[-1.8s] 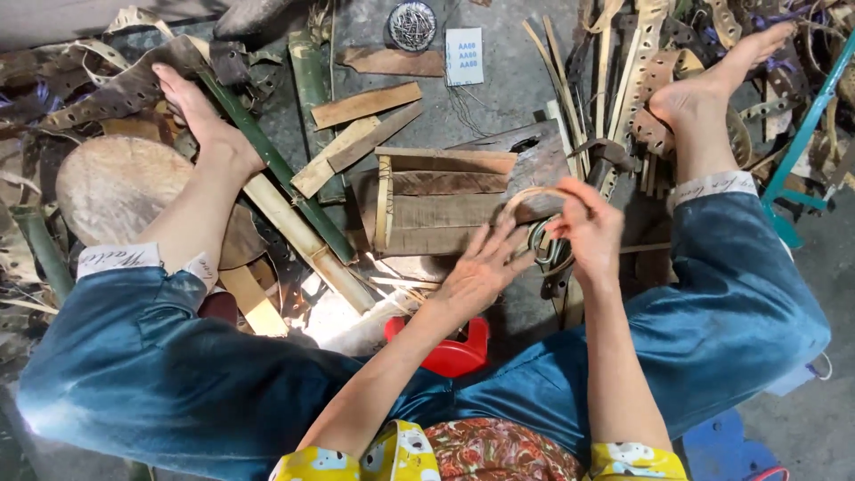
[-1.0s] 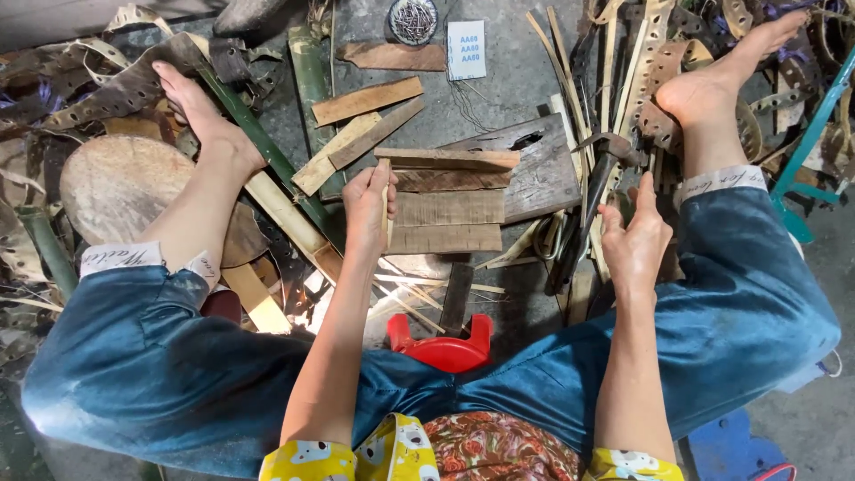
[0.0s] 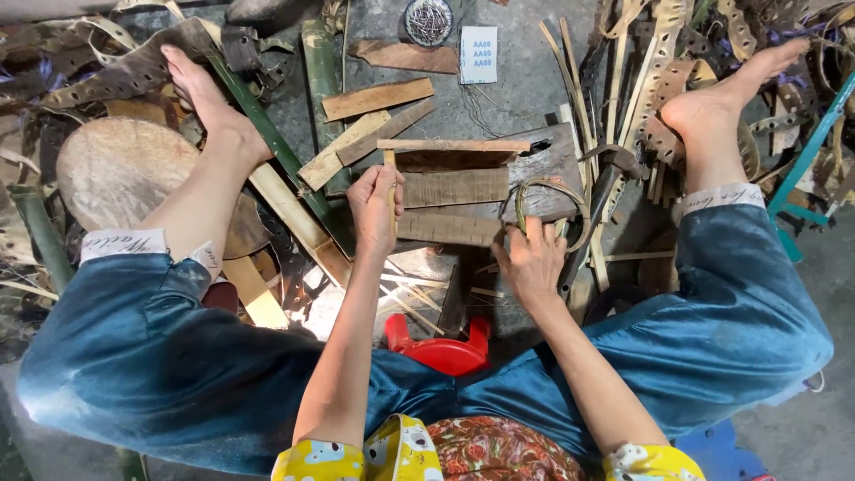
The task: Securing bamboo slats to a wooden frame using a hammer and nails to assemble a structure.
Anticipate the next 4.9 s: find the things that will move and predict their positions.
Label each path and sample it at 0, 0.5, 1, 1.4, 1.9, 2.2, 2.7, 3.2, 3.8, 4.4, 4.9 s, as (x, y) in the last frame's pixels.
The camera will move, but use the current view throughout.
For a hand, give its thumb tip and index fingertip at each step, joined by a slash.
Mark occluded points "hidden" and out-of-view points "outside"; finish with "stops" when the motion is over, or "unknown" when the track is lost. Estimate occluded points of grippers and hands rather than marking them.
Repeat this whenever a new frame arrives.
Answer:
green bamboo hoop: (549, 215) (557, 190) (567, 156) (586, 152) (542, 132) (552, 122) (550, 128) (551, 144) (553, 138) (543, 146) (562, 144)
left hand: (389, 165)/(402, 181) (387, 172)/(402, 186) (387, 187)/(402, 201) (385, 193)/(400, 208) (379, 191)/(394, 208) (383, 192)/(398, 208) (380, 194)/(397, 211) (378, 193)/(395, 210) (379, 204)/(389, 212) (482, 182)/(491, 168) (470, 166)/(470, 163)
right hand: (495, 244)/(511, 226) (500, 223)/(520, 197) (536, 166)/(533, 135) (583, 155)/(569, 134) (532, 160)/(524, 115) (540, 134)/(535, 100) (513, 144)/(502, 144) (514, 170)/(508, 161) (509, 172)/(514, 164) (504, 179)/(507, 170) (509, 165)/(511, 155)

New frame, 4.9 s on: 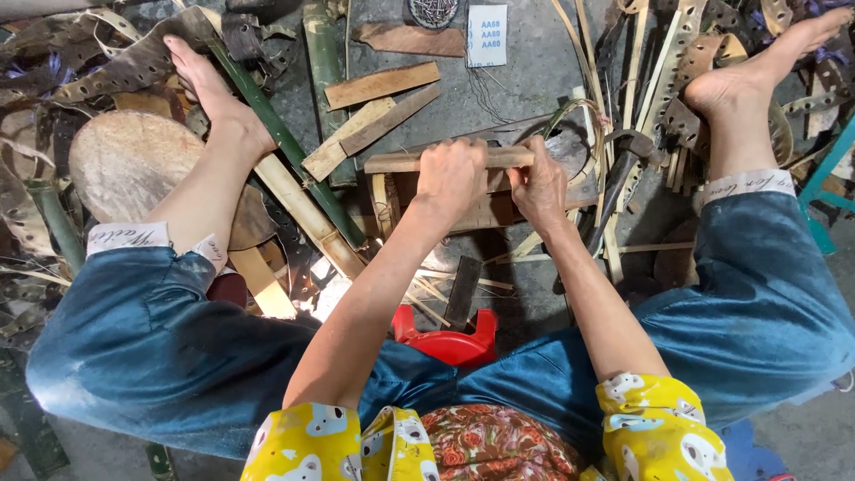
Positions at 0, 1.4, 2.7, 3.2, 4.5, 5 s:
green bamboo hoop: (566, 140) (598, 214) (583, 185) (538, 186) (501, 179) (501, 186)
curved wooden slat frame: (448, 190) (435, 188) (433, 191) stops
left hand: (472, 164)/(472, 161) (455, 155)/(460, 142) (456, 165)/(449, 142) (452, 166)/(445, 137) (486, 202)/(495, 191) (485, 209)/(497, 177)
right hand: (512, 163)/(513, 153) (493, 238)/(523, 201) (587, 189)/(609, 156) (561, 189)/(570, 157) (501, 203)/(516, 168) (573, 105)/(573, 90)

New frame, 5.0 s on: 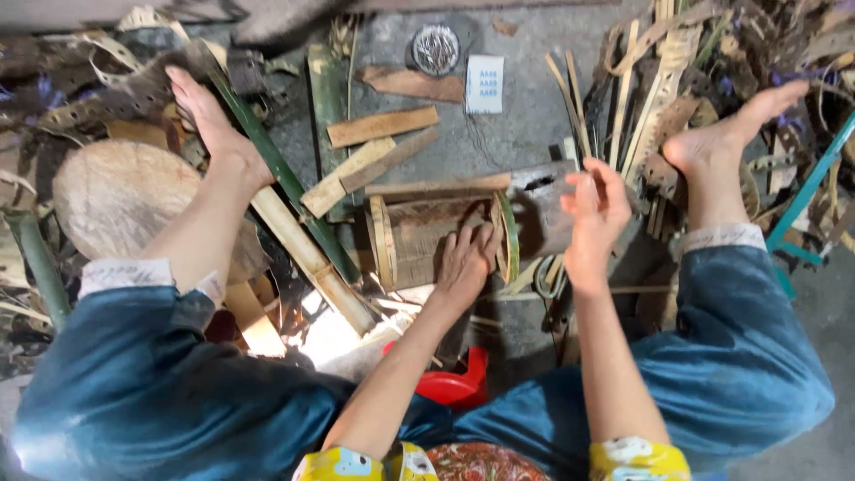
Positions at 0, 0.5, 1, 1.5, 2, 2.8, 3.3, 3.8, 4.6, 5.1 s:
green bamboo hoop: (505, 237) (513, 249) (519, 249) (519, 251) (520, 252) (502, 243) (515, 246) (512, 249) stops
curved wooden slat frame: (434, 232) (442, 243) (449, 244) (448, 245) (448, 249) (440, 235) stops
left hand: (488, 257)/(501, 227) (487, 260)/(498, 237) (494, 259)/(501, 225) (494, 259)/(502, 227) (495, 260)/(506, 224) (493, 255)/(506, 251) (494, 264)/(514, 246) (512, 257)/(517, 243) (511, 257)/(513, 238) (520, 257)/(512, 238)
right hand: (583, 176)/(583, 162) (467, 59)/(465, 58) (459, 59)/(458, 52) (447, 56)/(452, 49) (476, 43)/(469, 35) (555, 236)/(553, 229) (541, 242)/(541, 239) (533, 241)/(530, 240) (526, 248)/(523, 251) (533, 245)/(526, 253)

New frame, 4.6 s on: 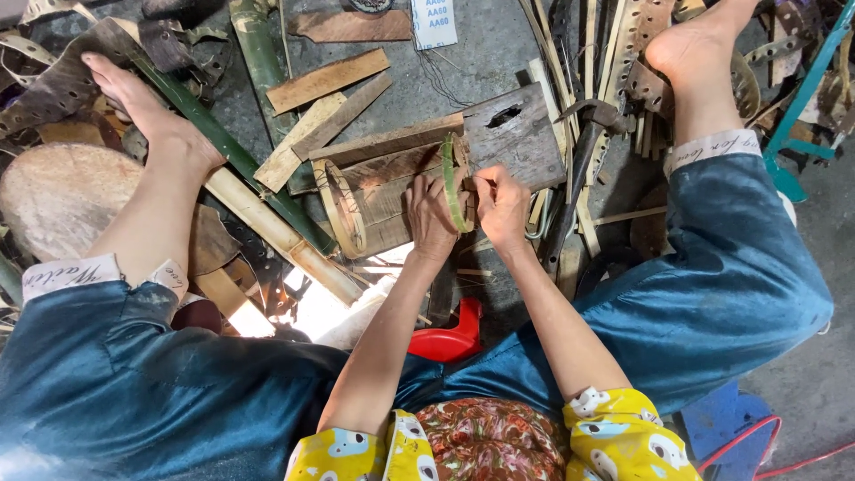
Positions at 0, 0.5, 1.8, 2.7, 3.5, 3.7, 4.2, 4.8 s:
right hand: (478, 178)/(475, 181) (481, 172)/(476, 182) (479, 172)/(472, 175) (478, 172)/(477, 176) (478, 176)/(474, 181) (480, 175)/(473, 183) (494, 165)/(486, 167) (584, 151)/(598, 151)

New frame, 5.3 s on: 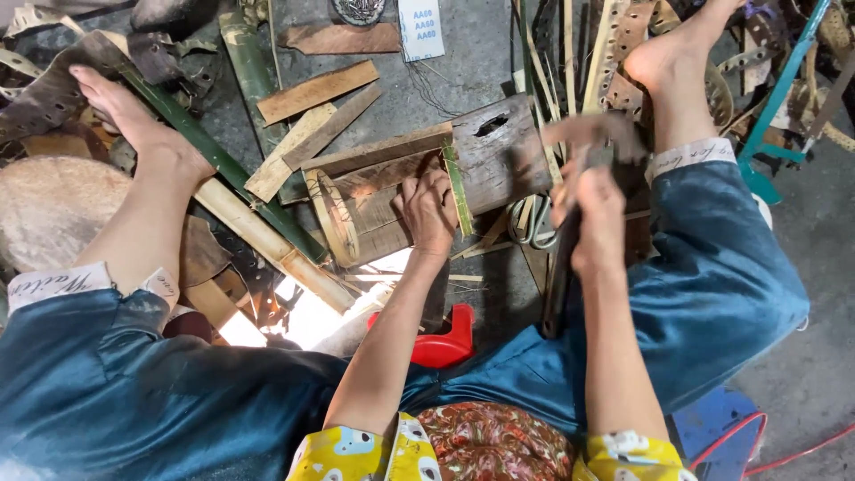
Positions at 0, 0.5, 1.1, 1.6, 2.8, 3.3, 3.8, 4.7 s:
green bamboo hoop: (456, 191) (457, 192) (461, 188) (462, 187) (468, 180) (475, 179) stops
curved wooden slat frame: (379, 194) (379, 194) (381, 190) (382, 189) (389, 188) (394, 190) stops
claw hammer: (578, 187) (537, 199) (524, 203) (529, 194) (530, 191) (537, 185) (524, 191) (531, 181)
left hand: (452, 192)/(456, 191) (453, 190)/(456, 193) (458, 194)/(456, 191) (457, 191)/(455, 187) (456, 193)/(450, 177) (457, 192)/(447, 165) stops
right hand: (584, 170)/(580, 182) (514, 180)/(534, 201) (506, 188)/(519, 211) (510, 189)/(514, 199) (515, 181)/(510, 208) (531, 177)/(517, 198) (519, 186)/(514, 212) (529, 179)/(507, 202)

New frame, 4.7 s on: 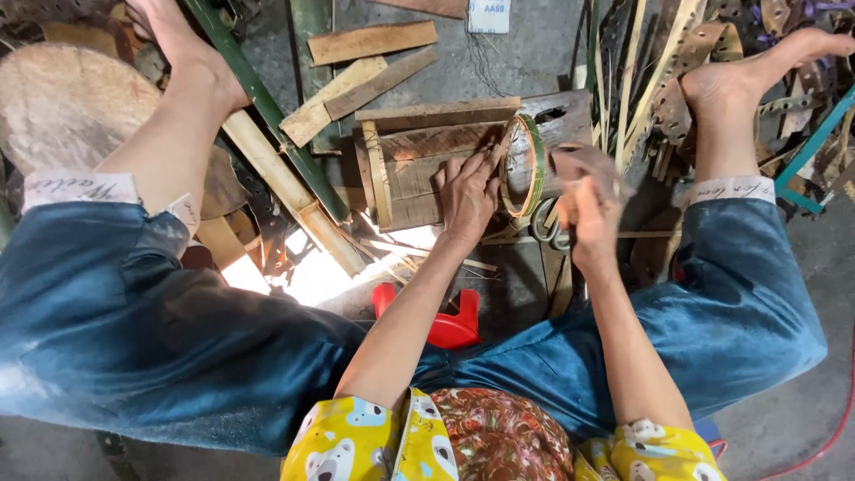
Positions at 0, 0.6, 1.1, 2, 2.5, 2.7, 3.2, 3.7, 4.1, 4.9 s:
claw hammer: (584, 180) (584, 185) (564, 183) (576, 180) (606, 179) (594, 159) (584, 175) (588, 188) stops
left hand: (496, 182)/(499, 149) (503, 181)/(502, 149) (498, 182)/(499, 147) (501, 181)/(501, 148) (501, 179)/(500, 147) (495, 183)/(496, 152) (389, 175)/(359, 130) (392, 176)/(358, 126) (388, 178)/(353, 134) (359, 153)/(361, 149)
right hand: (586, 178)/(558, 197) (572, 197)/(558, 195) (563, 178)/(549, 218) (572, 182)/(557, 220) (612, 175)/(582, 211) (597, 158)/(597, 169) (566, 168)/(574, 171) (530, 172)/(514, 175) (518, 185)/(511, 173) (521, 179)/(519, 166)

